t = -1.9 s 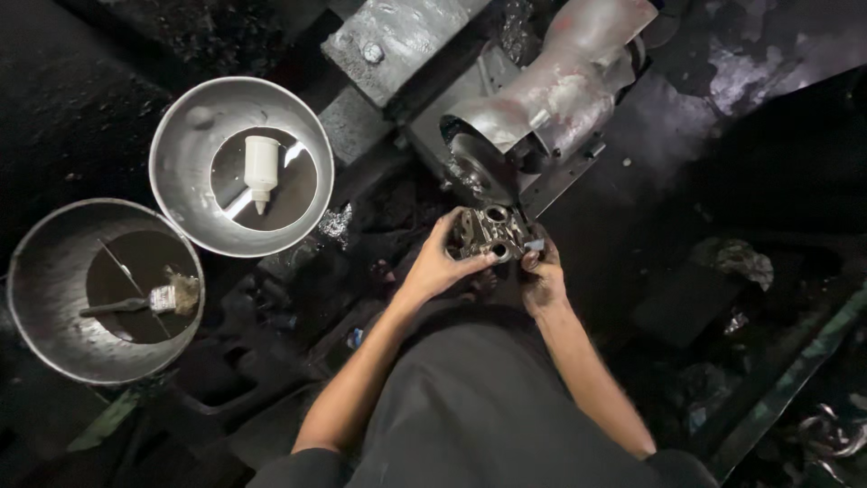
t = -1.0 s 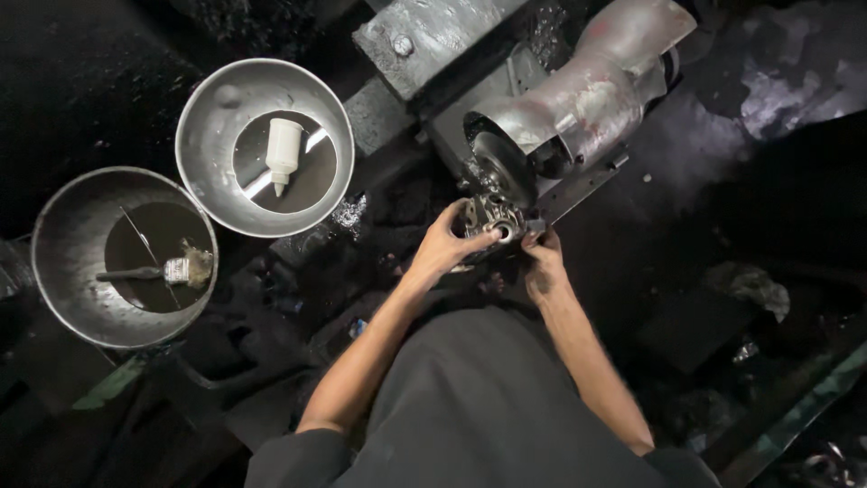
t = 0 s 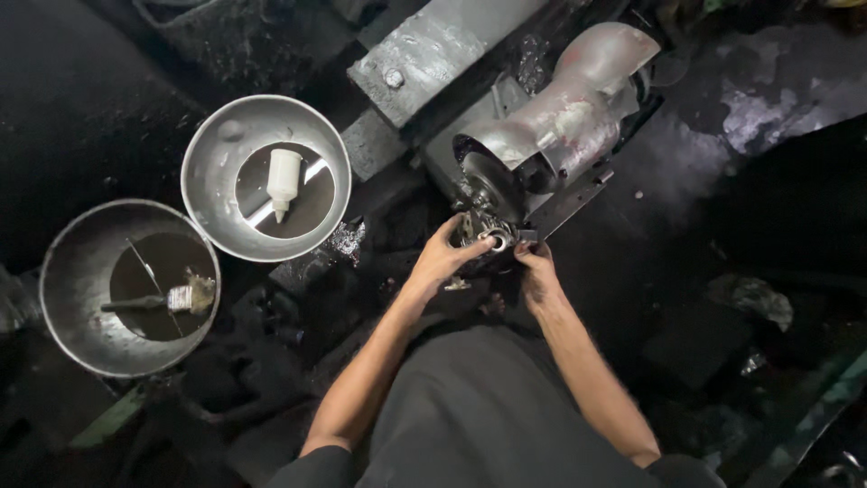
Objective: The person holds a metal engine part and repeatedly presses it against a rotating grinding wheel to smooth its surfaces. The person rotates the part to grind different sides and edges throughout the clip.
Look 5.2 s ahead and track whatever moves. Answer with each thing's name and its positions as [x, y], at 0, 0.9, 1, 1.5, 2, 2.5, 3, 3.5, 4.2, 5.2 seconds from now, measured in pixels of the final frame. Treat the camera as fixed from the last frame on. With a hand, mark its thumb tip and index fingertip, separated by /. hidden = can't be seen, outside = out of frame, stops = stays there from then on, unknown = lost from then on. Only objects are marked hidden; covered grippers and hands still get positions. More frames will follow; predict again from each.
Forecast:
metal engine cylinder head: [493, 244] [538, 255] [537, 253] [537, 242] [525, 250] [537, 248] [535, 257] [511, 261] [517, 282] [546, 234]
left hand: [489, 244]/[463, 218] [532, 258]/[527, 231] [526, 252]/[525, 230] [519, 243]/[525, 227] [508, 242]/[520, 232] [526, 245]/[522, 222] [527, 257]/[515, 230] [505, 255]/[497, 237] [517, 317]/[494, 241] [496, 236]/[508, 235]
right hand: [514, 250]/[519, 235] [537, 259]/[567, 234] [537, 255]/[572, 230] [522, 246]/[570, 220] [513, 249]/[549, 226] [535, 247]/[575, 220] [543, 254]/[561, 236] [521, 258]/[530, 236] [541, 269]/[529, 260] [584, 216]/[576, 213]

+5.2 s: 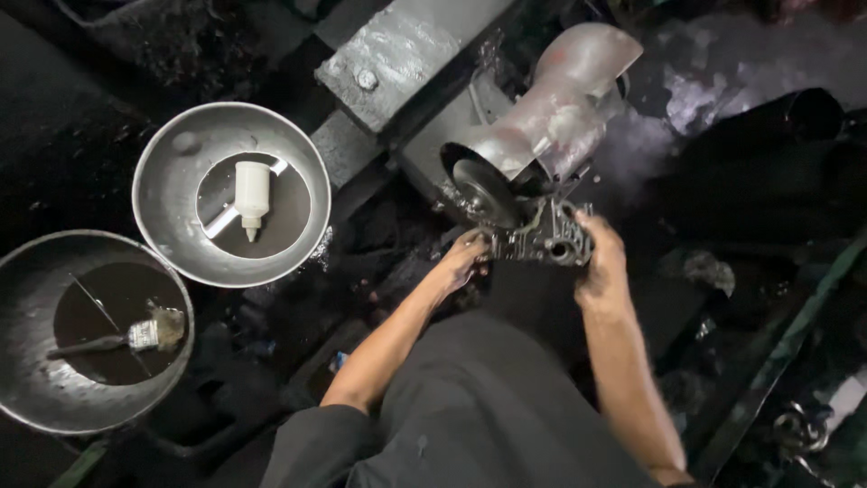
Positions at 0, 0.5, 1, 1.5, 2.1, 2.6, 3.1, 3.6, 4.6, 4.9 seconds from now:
metal engine cylinder head: [539, 235] [526, 240] [503, 278] [527, 280] [550, 232] [543, 258] [547, 247] [542, 242] [528, 255] [528, 250]
left hand: [485, 239]/[495, 236] [467, 246]/[473, 238] [438, 261]/[444, 249] [457, 268]/[463, 267] [499, 249]/[501, 242] [486, 260]/[492, 251] [492, 253]/[500, 237] [497, 269]/[502, 255] [487, 272]/[495, 251] [486, 268]/[491, 250]
right hand: [582, 217]/[573, 214] [573, 227]/[555, 225] [555, 272]/[536, 252] [586, 288]/[556, 259] [587, 202]/[581, 197] [582, 236]/[572, 229] [585, 226]/[581, 218] [570, 211]/[573, 212] [562, 237]/[565, 234] [566, 231]/[562, 229]

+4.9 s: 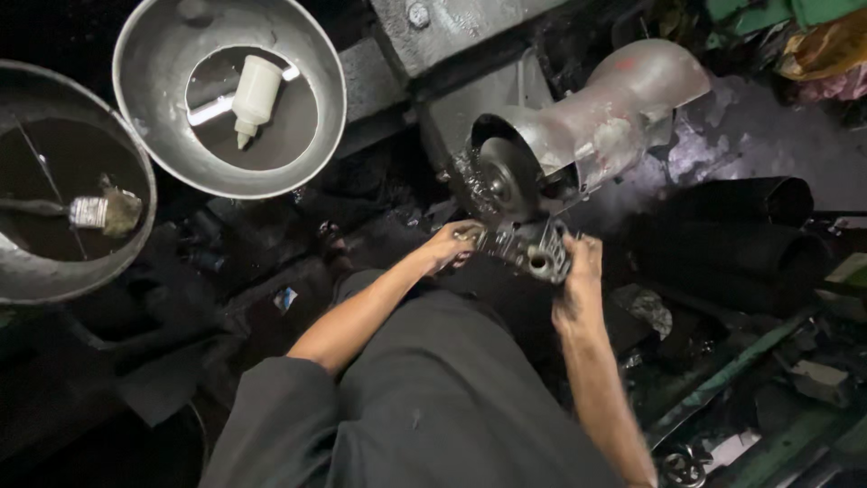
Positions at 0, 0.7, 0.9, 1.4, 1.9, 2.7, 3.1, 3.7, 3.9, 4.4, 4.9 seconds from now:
metal engine cylinder head: [524, 248] [519, 251] [517, 248] [502, 251] [510, 239] [506, 239] [511, 233] [489, 277] [488, 262] [516, 250] [514, 253]
left hand: [474, 250]/[484, 232] [465, 247]/[478, 233] [463, 246]/[471, 232] [450, 249]/[462, 236] [455, 245]/[463, 231] [456, 240]/[468, 228] [464, 240]/[472, 226] [440, 296]/[458, 236] [471, 293]/[459, 227] [509, 262]/[477, 240] [512, 270]/[469, 247]
right hand: [575, 245]/[570, 241] [564, 242]/[565, 246] [562, 246]/[561, 246] [554, 239]/[548, 237] [560, 233]/[546, 229] [551, 227]/[539, 225] [555, 213]/[537, 208] [526, 269]/[509, 250] [530, 253]/[507, 245] [556, 224]/[538, 222] [549, 220]/[529, 219]

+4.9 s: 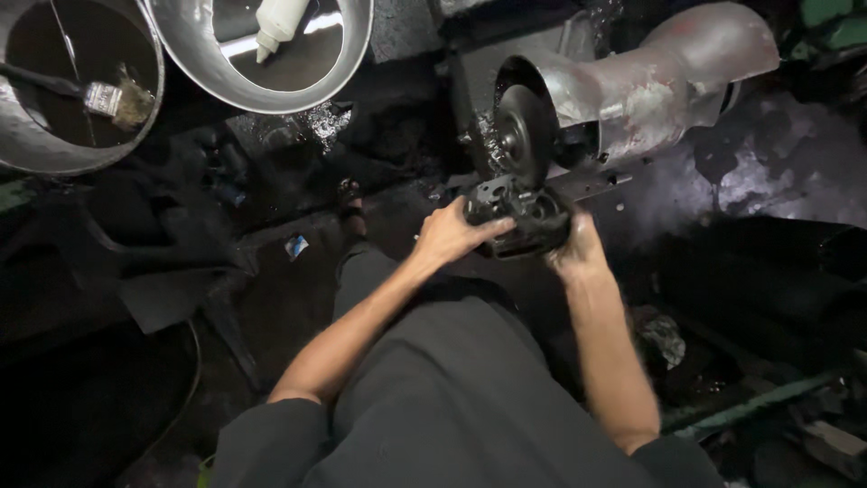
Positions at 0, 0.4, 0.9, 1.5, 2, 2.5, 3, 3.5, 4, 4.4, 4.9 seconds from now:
metal engine cylinder head: [518, 218] [508, 238] [498, 231] [489, 230] [495, 224] [498, 222] [501, 237] [519, 239] [507, 243] [531, 245] [541, 233]
left hand: [509, 228]/[471, 204] [493, 236]/[469, 224] [489, 206]/[475, 217] [480, 208]/[464, 213] [481, 205]/[469, 222] [486, 202]/[465, 245] [469, 272]/[468, 208] [478, 216]/[475, 199] [462, 208]/[459, 199] [478, 178]/[478, 175] [498, 158]/[488, 167]
right hand: [561, 191]/[540, 188] [543, 253]/[541, 207] [527, 221]/[531, 202] [518, 231]/[535, 210] [519, 222]/[530, 210] [518, 217]/[528, 215] [495, 276]/[523, 237] [547, 229]/[528, 226] [538, 233]/[517, 228] [563, 243]/[539, 231] [563, 229]/[540, 224]

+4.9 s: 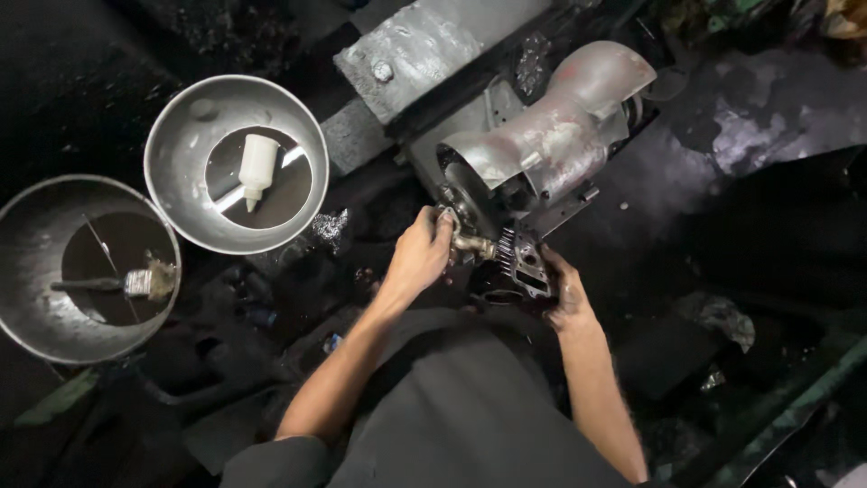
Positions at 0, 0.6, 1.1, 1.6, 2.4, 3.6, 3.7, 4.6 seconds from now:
metal engine cylinder head: [522, 263] [561, 274] [531, 276] [530, 274] [573, 279] [544, 255] [564, 279] [543, 260]
left hand: [448, 218]/[446, 226] [465, 288]/[465, 244] [443, 238]/[444, 230] [446, 226]/[447, 229] [455, 283]/[470, 283] [432, 236]/[451, 225] [421, 262]/[449, 257] [411, 266]/[440, 257]
right hand: [547, 249]/[526, 251] [623, 252]/[575, 224] [580, 254]/[535, 243] [576, 254]/[540, 249] [654, 281]/[620, 252] [580, 265]/[574, 225] [581, 307]/[600, 245] [574, 289]/[577, 236]

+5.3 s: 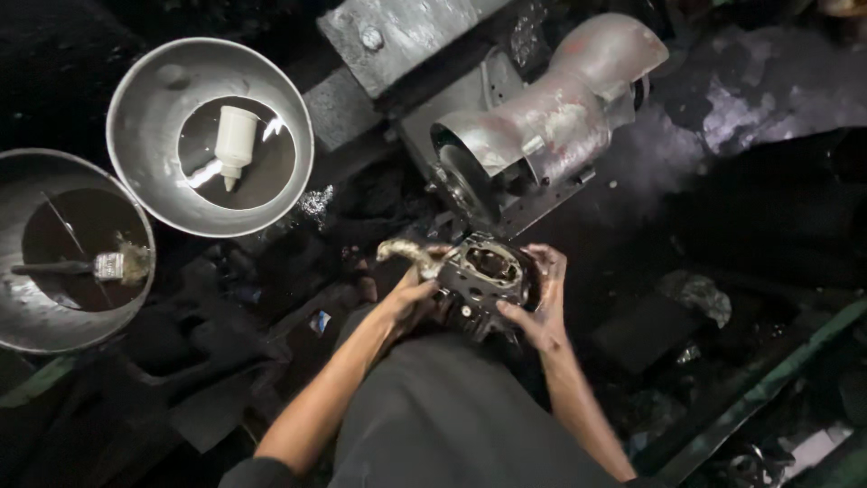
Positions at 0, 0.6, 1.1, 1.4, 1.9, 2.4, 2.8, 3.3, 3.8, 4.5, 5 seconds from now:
metal engine cylinder head: [485, 282] [466, 262] [490, 283] [478, 271] [508, 270] [458, 255] [477, 254] [495, 270] [463, 245] [513, 275] [477, 249]
left hand: [435, 287]/[445, 251] [432, 233]/[465, 239] [449, 248]/[471, 255] [439, 237]/[468, 248] [476, 233]/[491, 245] [426, 222]/[459, 231] [442, 225]/[462, 236] [458, 258]/[460, 238] [451, 236]/[431, 221] [468, 262]/[469, 277] [454, 248]/[445, 221]
right hand: [501, 306]/[537, 253] [516, 247]/[502, 228] [538, 287]/[515, 269] [527, 260]/[510, 252] [559, 260]/[528, 247] [510, 241]/[497, 229] [523, 237]/[501, 234] [546, 258]/[522, 252] [471, 247]/[479, 227] [513, 311]/[545, 254] [483, 266]/[505, 232]

